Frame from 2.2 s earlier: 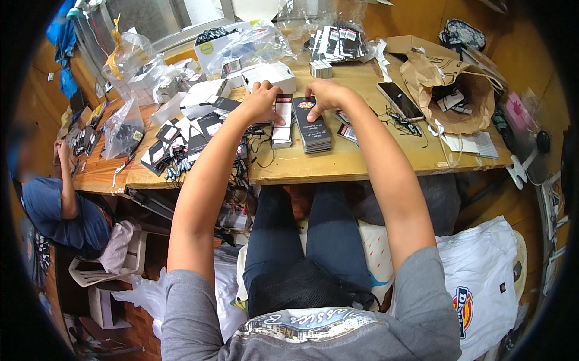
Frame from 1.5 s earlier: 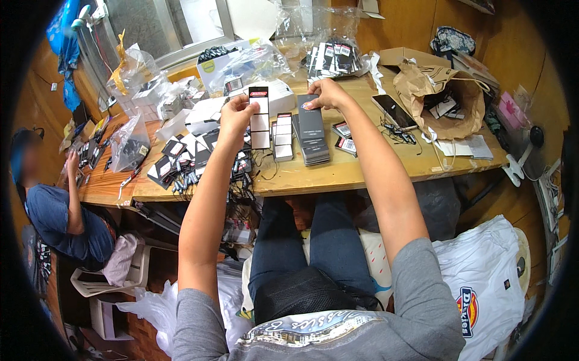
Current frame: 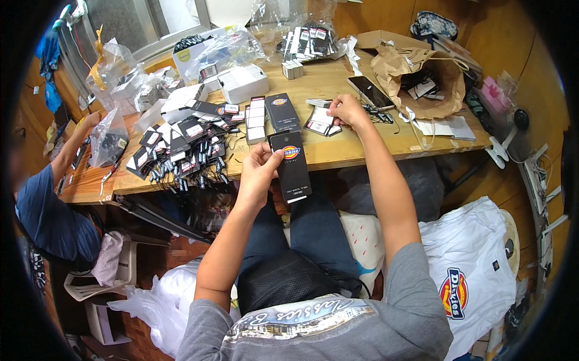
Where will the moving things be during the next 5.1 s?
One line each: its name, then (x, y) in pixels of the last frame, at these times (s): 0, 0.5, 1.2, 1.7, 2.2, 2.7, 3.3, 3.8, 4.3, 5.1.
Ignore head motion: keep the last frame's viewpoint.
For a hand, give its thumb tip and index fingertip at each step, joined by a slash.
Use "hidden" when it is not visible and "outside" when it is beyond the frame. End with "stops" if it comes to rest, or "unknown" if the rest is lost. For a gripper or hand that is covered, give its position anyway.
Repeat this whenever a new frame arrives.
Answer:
black Dickies hang tag: (290, 166) (303, 163) (309, 182) (322, 175) (300, 204) (294, 218) (280, 208) (269, 201) (287, 211) (291, 197)
small barcode tag: (322, 117) (304, 148) (311, 169) (328, 162) (304, 191) (295, 204) (280, 194) (287, 199) (291, 207) hidden
black string fastener: hidden hidden (382, 99) (330, 142) (328, 165) (315, 186) (301, 205) (308, 198) (305, 198) (311, 206)
left hand: (281, 151)/(279, 151) (288, 153)/(284, 154) (298, 166)/(298, 163) (314, 160)/(314, 155) (293, 190)/(293, 188) (283, 202)/(282, 203) (267, 190)/(271, 181) (284, 200)/(277, 191) (287, 210)/(289, 197) (275, 213)/(282, 194)
right hand: (327, 113)/(332, 113) (314, 141)/(318, 143) (381, 97)/(383, 93) (341, 145)/(336, 138) (362, 146)/(361, 147) (357, 145)/(342, 153) (305, 203)/(301, 199) (298, 197)/(300, 195) (297, 196)/(301, 195) (298, 201)/(305, 201)

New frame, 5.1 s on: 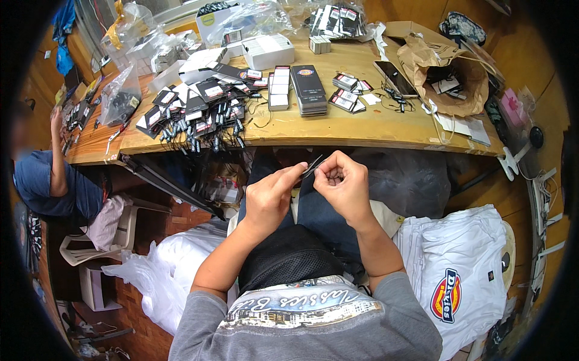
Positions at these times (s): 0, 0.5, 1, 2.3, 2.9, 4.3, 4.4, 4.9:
long white label tag: hidden (289, 179) hidden (270, 205) (286, 214) hidden hidden hidden
black Dickies hang tag: (310, 168) (301, 177) (309, 172) (286, 199) (296, 210) (216, 107) (214, 98) hidden
black string fastener: (329, 180) (327, 184) (326, 187) (310, 184) (319, 175) (257, 129) (252, 121) hidden
left hand: (292, 183)/(302, 163) (286, 171)/(289, 160) (295, 180)/(302, 170) (275, 162)/(277, 160) (312, 178)/(308, 162) (206, 119)/(213, 99) (197, 102)/(206, 81) (282, 91)/(276, 69)
right hand: (317, 173)/(324, 173) (310, 178)/(318, 178) (313, 179)/(321, 179) (333, 173)/(331, 174) (328, 175)/(326, 168) (285, 144)/(284, 141) (278, 144)/(276, 143) (313, 91)/(310, 67)

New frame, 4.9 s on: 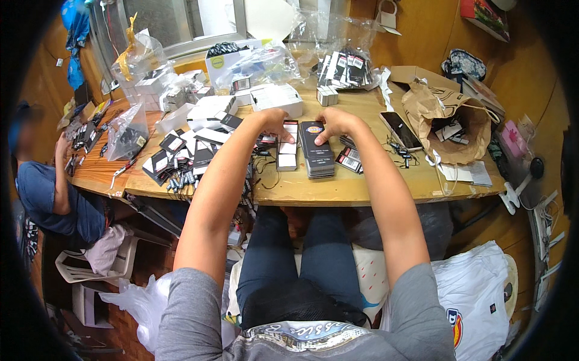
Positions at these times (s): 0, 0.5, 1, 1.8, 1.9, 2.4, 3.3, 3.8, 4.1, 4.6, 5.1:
long white label tag: (288, 144) (281, 118) hidden hidden hidden hidden hidden hidden hidden hidden hidden
black Dickies hang tag: (317, 144) (317, 121) (320, 150) (331, 189) (338, 195) (338, 218) (340, 234) (315, 251) (317, 252) (312, 242) (290, 232)
small barcode tag: hidden hidden hidden (343, 166) (335, 179) (332, 203) (342, 223) (319, 238) (322, 237) (312, 223) (314, 221)
black string fastener: hidden hidden hidden hidden hidden (406, 129) (326, 246) (342, 212) (338, 213) (324, 218) (332, 219)
left hand: (289, 145)/(285, 120) (280, 99)/(278, 89) (313, 126)/(311, 122) (314, 169)/(310, 166) (323, 174)/(317, 170) (318, 193)/(310, 185) (334, 214)/(337, 208) (308, 230)/(309, 225) (310, 230)/(312, 224) (314, 228)/(307, 208) (303, 227)/(301, 215)
right hand: (321, 147)/(318, 120) (318, 101)/(320, 95) (338, 131)/(342, 132) (352, 162)/(355, 164) (342, 172)/(346, 173) (410, 121)/(406, 122) (348, 205)/(345, 197) (381, 194)/(381, 194) (392, 179)/(378, 182) (327, 218)/(323, 211) (338, 221)/(337, 212)

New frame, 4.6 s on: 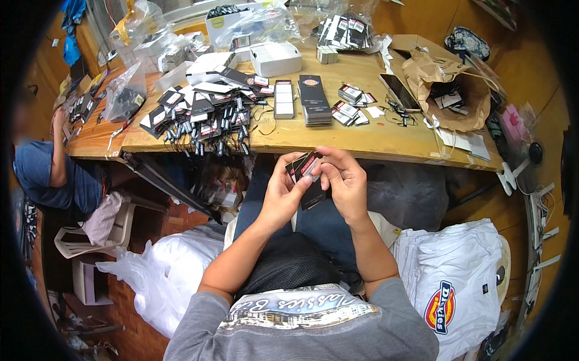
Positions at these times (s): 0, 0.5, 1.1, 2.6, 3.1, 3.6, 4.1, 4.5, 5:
long white label tag: hidden hidden hidden hidden hidden hidden (319, 179) (323, 183) (288, 210)
black Dickies hang tag: (308, 182) (285, 173) (298, 175) (314, 174) (321, 176) (316, 177) (326, 183) (328, 178) (296, 206)
small barcode tag: (308, 168) (310, 168) (314, 173) hidden hidden hidden hidden hidden (304, 192)
black string fastener: (320, 162) (329, 164) (326, 190) (322, 208) (321, 210) (322, 203) (320, 209) (320, 212) (315, 199)
left hand: (310, 174)/(303, 153) (299, 173)/(297, 162) (307, 179)/(307, 163) (302, 186)/(312, 163) (308, 185)/(321, 170) (299, 183)/(312, 169) (306, 200)/(322, 185) (305, 197)/(316, 185) (299, 180)/(297, 178)
right hand: (324, 163)/(319, 156) (334, 167)/(334, 157) (325, 173)/(329, 166) (328, 177)/(333, 174) (331, 176)/(331, 174) (324, 183)/(326, 180) (325, 189)/(331, 185) (324, 191)/(329, 189) (314, 196)/(316, 189)

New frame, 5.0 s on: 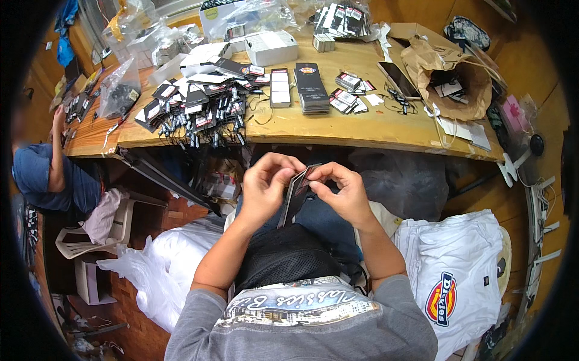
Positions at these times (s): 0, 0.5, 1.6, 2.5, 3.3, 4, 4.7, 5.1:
long white label tag: (286, 200) (299, 208) hidden hidden hidden hidden hidden hidden
black Dickies hang tag: (294, 197) (305, 206) (306, 195) (301, 216) hidden hidden hidden hidden
small barcode tag: (302, 182) hidden hidden (295, 208) hidden hidden hidden hidden
black string fastener: (313, 189) (307, 177) (323, 179) (310, 171) hidden hidden hidden hidden
long white label tag: (280, 87) (280, 87) (280, 87) (280, 87) (280, 87) (284, 38) hidden hidden
black Dickies hang tag: (311, 82) (311, 82) (311, 82) (311, 82) (314, 87) (304, 57) (295, 94) (314, 114)
left hand: (296, 170)/(294, 167) (273, 156)/(279, 153) (316, 183)/(317, 161) (297, 202)/(314, 186) (267, 78)/(267, 59) (285, 39)/(279, 28) (290, 70)/(292, 66) (310, 97)/(309, 91)
right hand: (312, 186)/(314, 179) (337, 190)/(334, 178) (333, 182)/(333, 175) (323, 165)/(321, 160) (316, 87)/(313, 64) (309, 32)/(313, 30) (348, 105)/(342, 90) (329, 97)/(337, 91)

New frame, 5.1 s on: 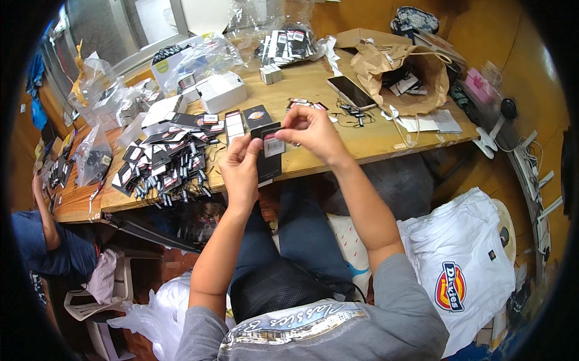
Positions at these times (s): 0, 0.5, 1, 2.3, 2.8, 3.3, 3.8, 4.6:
black Dickies hang tag: (267, 154) (280, 180) (329, 164) (245, 191) (265, 203) (264, 195) (275, 190) (273, 197)
small barcode tag: (273, 143) (283, 169) (334, 156) (264, 198) (269, 200) (268, 204) hidden hidden
black string fastener: hidden (357, 120) (330, 121) (286, 193) (288, 199) (286, 208) (291, 203) (287, 213)
left hand: (258, 140)/(258, 134) (271, 157)/(272, 151) (331, 141)/(332, 139) (257, 193)/(241, 182) (268, 206)/(264, 197) (255, 203)/(249, 185) (257, 213)/(267, 192) (254, 212)/(260, 204)
right hand: (277, 134)/(285, 126) (356, 119)/(366, 116) (331, 108)/(331, 107) (275, 194)/(280, 195) (277, 201)/(284, 198) (277, 201)/(282, 201) (281, 195)/(286, 193) (276, 206)/(280, 205)

